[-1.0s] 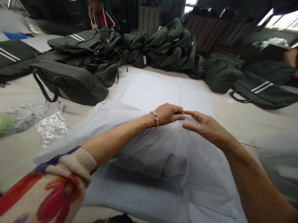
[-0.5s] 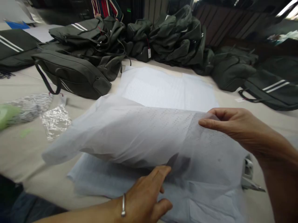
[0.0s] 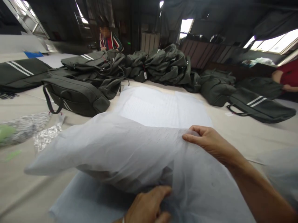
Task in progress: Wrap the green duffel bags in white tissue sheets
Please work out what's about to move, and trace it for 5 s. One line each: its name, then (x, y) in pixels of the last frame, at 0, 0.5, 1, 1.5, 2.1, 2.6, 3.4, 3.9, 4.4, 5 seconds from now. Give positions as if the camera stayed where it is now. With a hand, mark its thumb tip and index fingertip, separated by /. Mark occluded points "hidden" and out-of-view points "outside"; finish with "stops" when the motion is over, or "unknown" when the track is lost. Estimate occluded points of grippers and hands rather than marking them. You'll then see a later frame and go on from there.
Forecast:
green duffel bag covered in white tissue: (135, 158) (134, 147) (137, 139) (140, 132) (134, 146) (134, 149) (152, 162) (139, 170) (142, 162) (133, 146)
left hand: (166, 210)/(173, 196) (172, 136)/(167, 132) unknown
right hand: (182, 135)/(190, 140) (174, 141)/(180, 141) unknown

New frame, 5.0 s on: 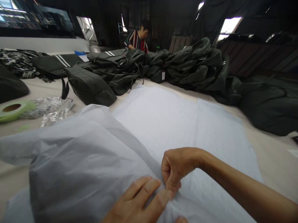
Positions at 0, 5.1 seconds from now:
green duffel bag covered in white tissue: (93, 170) (47, 135)
right hand: (168, 204)/(172, 190) (69, 112)/(73, 111)

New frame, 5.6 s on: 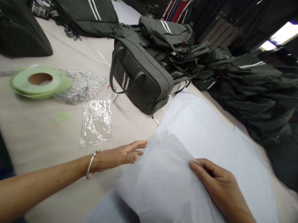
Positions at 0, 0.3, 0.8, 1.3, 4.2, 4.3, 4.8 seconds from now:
green duffel bag covered in white tissue: (170, 189) (173, 197) outside outside outside outside outside
left hand: (138, 151)/(147, 145) (153, 155)/(152, 142) outside outside/(215, 211) outside outside outside
right hand: (192, 164)/(192, 168) (190, 162)/(190, 168) (213, 159)/(204, 160) outside/(236, 203) unknown

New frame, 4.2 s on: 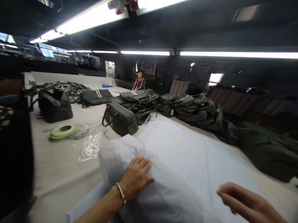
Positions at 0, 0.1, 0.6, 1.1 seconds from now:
green duffel bag covered in white tissue: (147, 180) (142, 174) (132, 161) (132, 159)
left hand: (154, 180)/(152, 165) (155, 181)/(152, 165) (146, 165)/(150, 164) (145, 166)/(150, 165)

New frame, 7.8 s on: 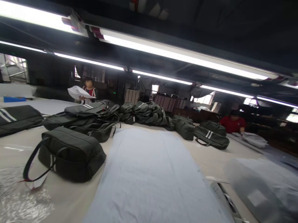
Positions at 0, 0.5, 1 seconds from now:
white tissue sheet: (151, 177) (151, 177) (145, 210)

